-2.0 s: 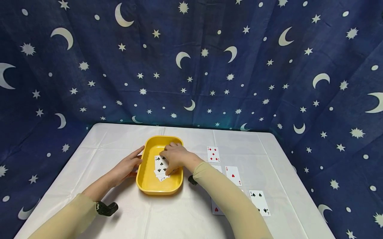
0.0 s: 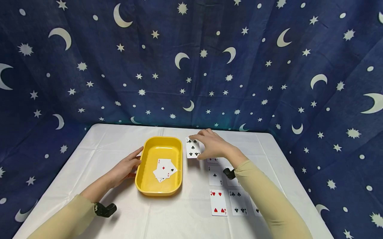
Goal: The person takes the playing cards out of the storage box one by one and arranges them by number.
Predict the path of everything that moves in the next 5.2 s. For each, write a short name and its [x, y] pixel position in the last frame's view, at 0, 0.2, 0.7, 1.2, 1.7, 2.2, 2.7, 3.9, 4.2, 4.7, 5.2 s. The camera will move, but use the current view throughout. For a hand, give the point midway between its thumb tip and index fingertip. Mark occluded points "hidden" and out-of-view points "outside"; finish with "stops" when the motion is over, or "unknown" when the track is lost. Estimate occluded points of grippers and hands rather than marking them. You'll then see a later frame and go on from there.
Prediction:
five of clubs playing card: [193, 147] [202, 148] [220, 151] [228, 154] stops
right hand: [194, 148] [203, 149] [222, 152] [230, 155] [230, 157] [230, 157] [230, 155] [179, 151] [167, 158] [165, 169] [165, 171]

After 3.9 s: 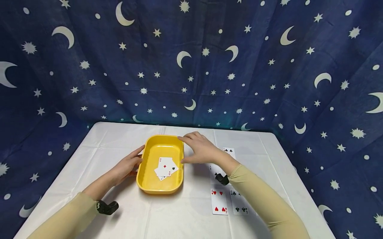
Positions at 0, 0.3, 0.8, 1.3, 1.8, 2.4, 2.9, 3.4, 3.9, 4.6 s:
ace of diamonds playing card: [165, 166] [165, 166] [165, 166] [164, 167] [165, 168] [163, 163] [174, 155] [196, 152] [221, 157] [246, 168]
right hand: [180, 149] [169, 157] [167, 167] [166, 170] [167, 170] [164, 165] [174, 157] [198, 152] [222, 158] [248, 169]

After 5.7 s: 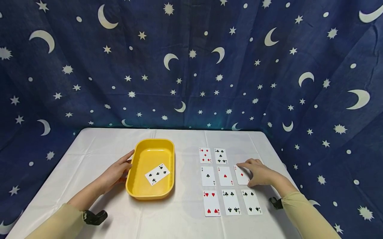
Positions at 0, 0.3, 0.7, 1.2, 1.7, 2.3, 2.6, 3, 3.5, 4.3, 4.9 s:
right hand: [244, 176] [244, 177] [244, 178] [244, 173] [230, 159] [188, 155] [167, 160] [160, 173] [158, 181] [156, 176] [157, 177]

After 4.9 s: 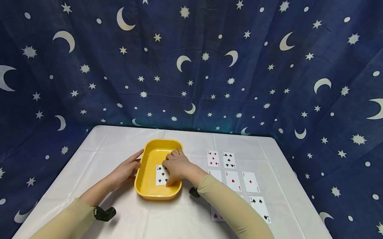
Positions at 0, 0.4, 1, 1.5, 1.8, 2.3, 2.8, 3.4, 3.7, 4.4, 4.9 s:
five of spades playing card: [163, 175] [163, 175] [163, 177] [161, 176] [161, 173] [170, 163] [188, 156] [212, 155] [221, 154] [236, 153] [246, 149]
right hand: [165, 177] [165, 178] [165, 180] [164, 179] [164, 175] [173, 165] [191, 158] [215, 156] [224, 155] [240, 154] [250, 151]

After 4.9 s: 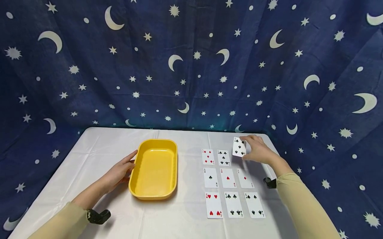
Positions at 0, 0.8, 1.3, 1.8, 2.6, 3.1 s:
five of spades playing card: [239, 147] [240, 152] [240, 155] [239, 157] stops
right hand: [243, 148] [244, 152] [243, 157] [243, 159] stops

